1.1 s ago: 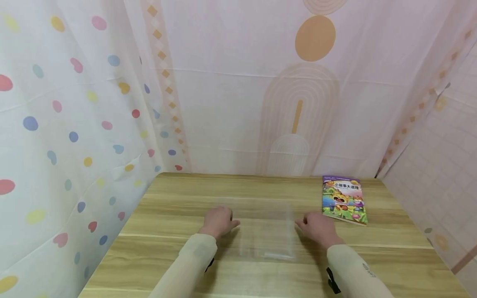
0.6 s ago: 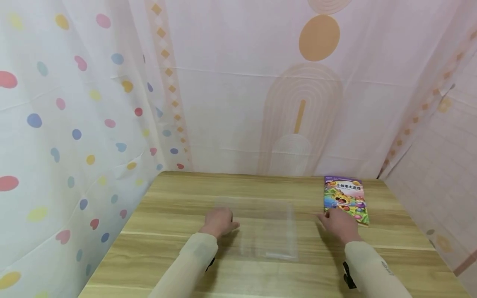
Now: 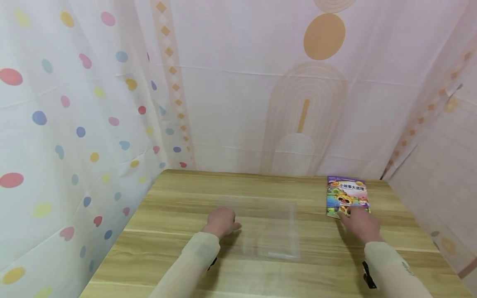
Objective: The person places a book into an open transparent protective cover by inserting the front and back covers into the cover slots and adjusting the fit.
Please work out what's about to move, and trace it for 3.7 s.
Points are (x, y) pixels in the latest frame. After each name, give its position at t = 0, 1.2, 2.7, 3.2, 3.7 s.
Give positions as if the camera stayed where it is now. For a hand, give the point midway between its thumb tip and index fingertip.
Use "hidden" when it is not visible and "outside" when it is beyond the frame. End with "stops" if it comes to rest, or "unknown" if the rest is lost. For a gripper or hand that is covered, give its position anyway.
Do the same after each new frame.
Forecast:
colorful children's book: (348, 197) (347, 198) (343, 201) (341, 207) (342, 208)
right hand: (331, 214) (348, 206) (344, 207) (342, 212) (344, 213)

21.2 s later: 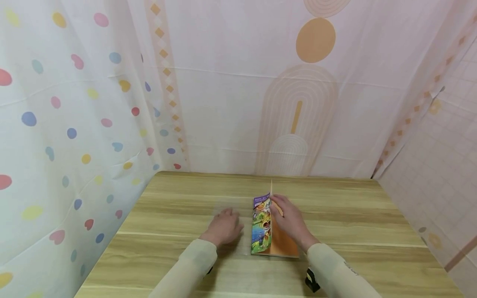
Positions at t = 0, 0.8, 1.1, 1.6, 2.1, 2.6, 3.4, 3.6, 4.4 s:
transparent plastic book cover: (244, 222) (244, 222) (244, 222) (244, 222) (244, 222) (244, 222) (244, 222) (244, 222) (242, 209)
right hand: (259, 200) (246, 207) (246, 208) (239, 212) (236, 214) (235, 216) (235, 220) (234, 221) unknown

